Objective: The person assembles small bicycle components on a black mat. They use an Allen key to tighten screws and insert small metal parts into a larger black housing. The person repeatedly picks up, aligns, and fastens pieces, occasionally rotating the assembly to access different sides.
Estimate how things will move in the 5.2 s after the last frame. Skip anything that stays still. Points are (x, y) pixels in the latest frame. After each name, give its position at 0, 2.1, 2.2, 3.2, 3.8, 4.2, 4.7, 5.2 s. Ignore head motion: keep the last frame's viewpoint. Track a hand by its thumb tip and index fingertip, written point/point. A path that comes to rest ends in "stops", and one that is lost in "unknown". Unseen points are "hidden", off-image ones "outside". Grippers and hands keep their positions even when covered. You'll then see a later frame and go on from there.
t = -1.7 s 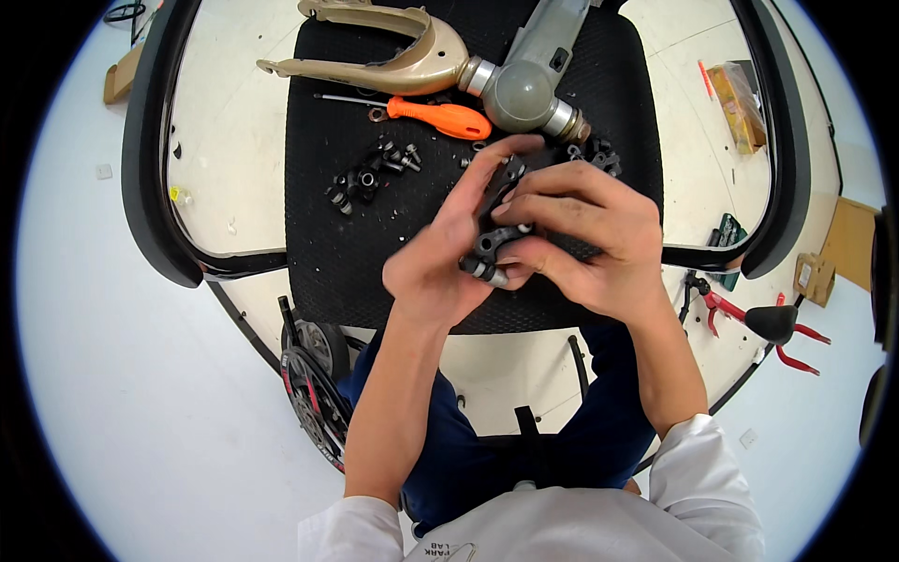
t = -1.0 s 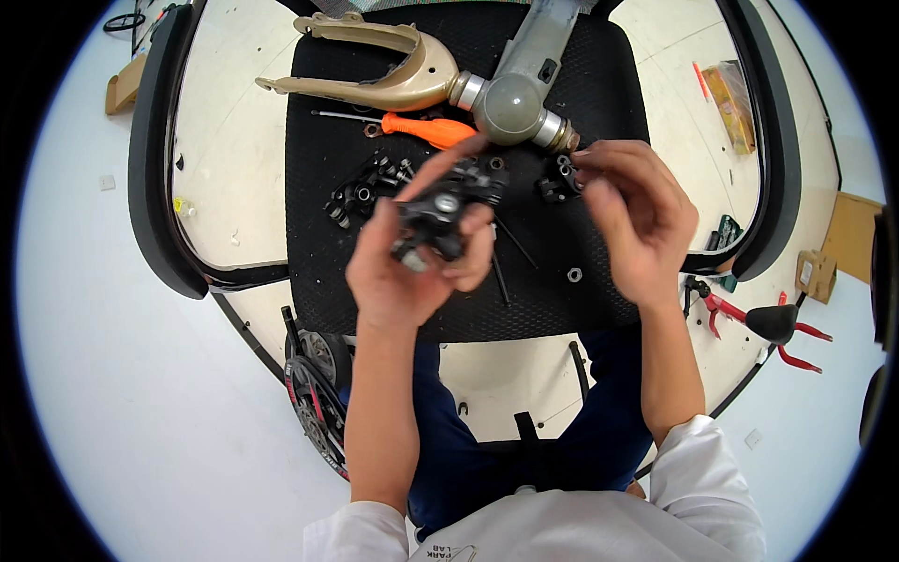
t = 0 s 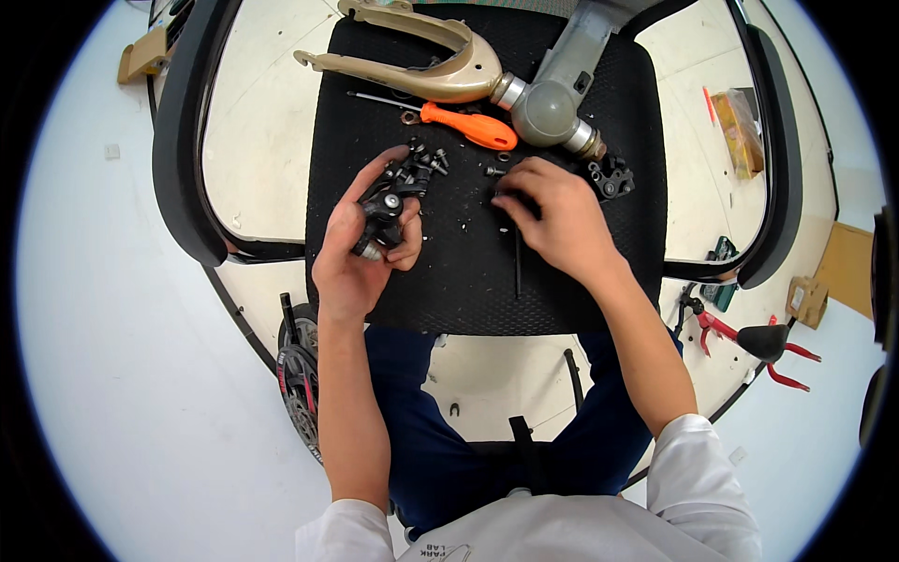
black brake caliper: (388, 208) (502, 196) (503, 196) (511, 198) (521, 207) (527, 208) (520, 213) (514, 205)
small silver bolt: (494, 171) hidden hidden (537, 218) (545, 209) (563, 209) (546, 220) (536, 216)
left hand: (349, 201)/(404, 153) (566, 249)/(484, 132) (564, 252)/(483, 130) (570, 239)/(505, 143) (580, 246)/(541, 177) (585, 251)/(547, 174) (569, 271)/(545, 175) (565, 245)/(528, 158)
right hand: (509, 200)/(512, 184) (536, 210)/(544, 215) (535, 211)/(544, 216) (542, 237)/(537, 208) (554, 224)/(547, 199) (572, 218)/(568, 192) (557, 232)/(555, 209) (544, 221)/(549, 209)

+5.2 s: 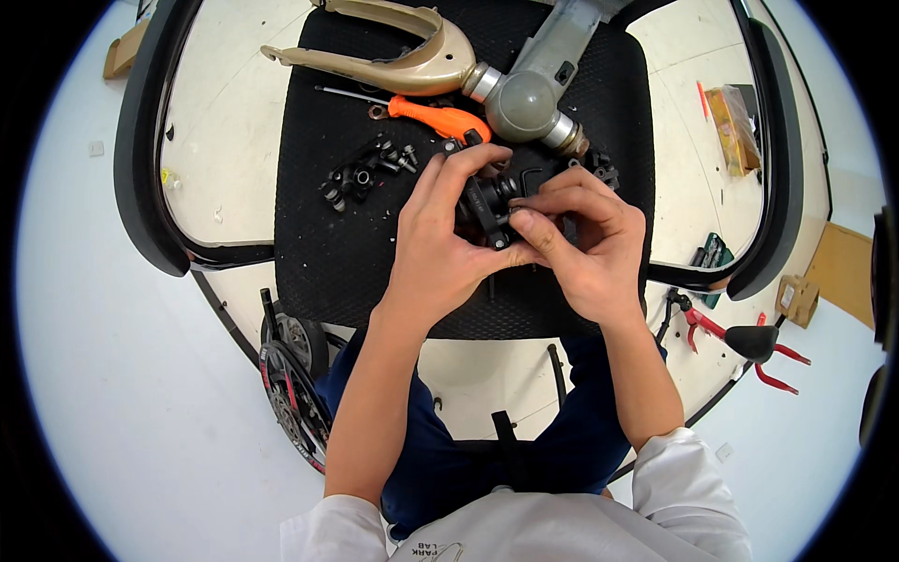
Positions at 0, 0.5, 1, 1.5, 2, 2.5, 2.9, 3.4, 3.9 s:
left hand: (540, 248)/(501, 154) (523, 245)/(503, 162) (529, 250)/(505, 162) (544, 264)/(505, 157) (527, 263)/(488, 159) (535, 270)/(485, 151) (541, 268)/(464, 152) (519, 260)/(471, 164) (525, 255)/(476, 171)
right hand: (516, 223)/(522, 210) (508, 219)/(522, 211) (514, 219)/(529, 221) (539, 222)/(535, 204) (509, 227)/(512, 210) (515, 226)/(521, 214) (518, 215)/(527, 207) stops

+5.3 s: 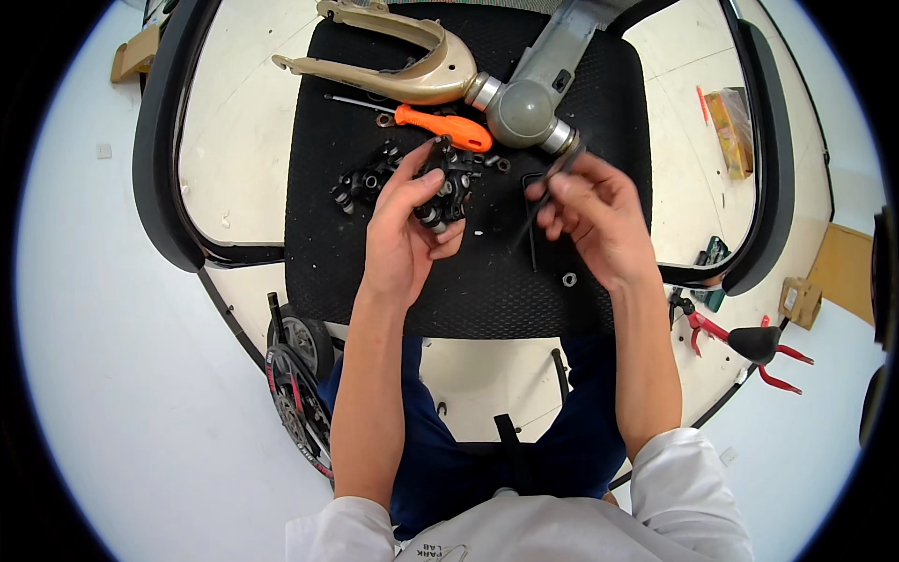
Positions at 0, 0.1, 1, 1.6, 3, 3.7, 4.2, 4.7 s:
black brake caliper: (445, 188) (451, 189) (489, 183) (487, 181) (486, 187) (490, 186) (465, 183) (473, 205)
long black Allen key: (546, 197) (573, 169) (584, 175) (592, 188) (590, 200) (581, 185) (568, 190) (564, 189)
left hand: (425, 172)/(445, 144) (432, 173)/(450, 145) (480, 160)/(483, 141) (502, 174)/(483, 143) (503, 180)/(495, 156) (493, 166)/(500, 160) (493, 176)/(473, 164) (490, 175)/(495, 185)
right hand: (556, 183)/(551, 176) (583, 166)/(574, 155) (548, 173)/(545, 172) (530, 182)/(529, 181) (529, 186)/(551, 205) (534, 190)/(536, 169) (569, 189)/(564, 187) (602, 186)/(563, 177)

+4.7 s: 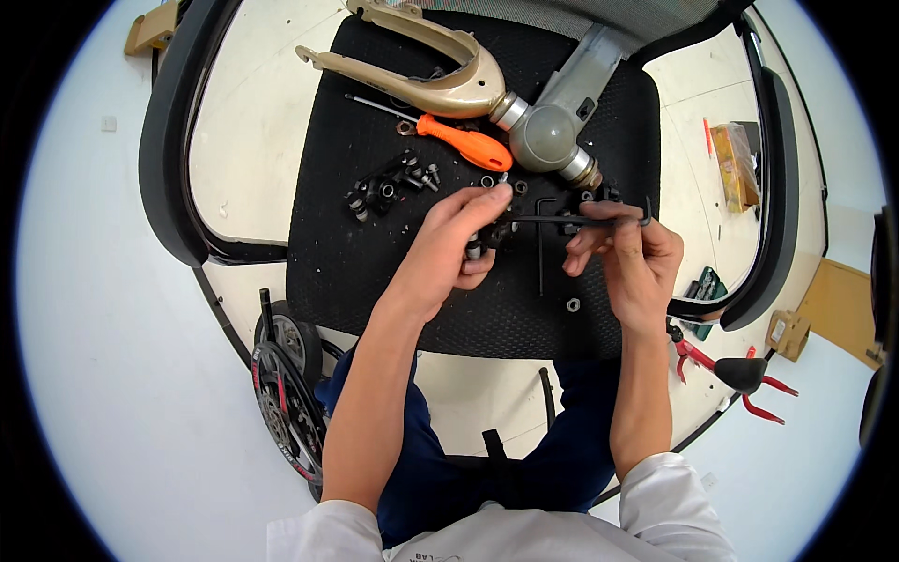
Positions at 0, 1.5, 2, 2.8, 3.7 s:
black brake caliper: (489, 225) (507, 223) (496, 235) (508, 215) (512, 207)
long black Allen key: (583, 219) (599, 223) (585, 225) (597, 215) (672, 223)
left hand: (512, 198)/(511, 206) (503, 197)/(527, 210) (499, 204)/(515, 205) (495, 192)/(515, 174) (496, 192)/(512, 166)
right hand: (622, 220)/(583, 207) (544, 213)/(544, 198) (534, 217)/(533, 205) (572, 208)/(567, 190) (671, 208)/(649, 189)

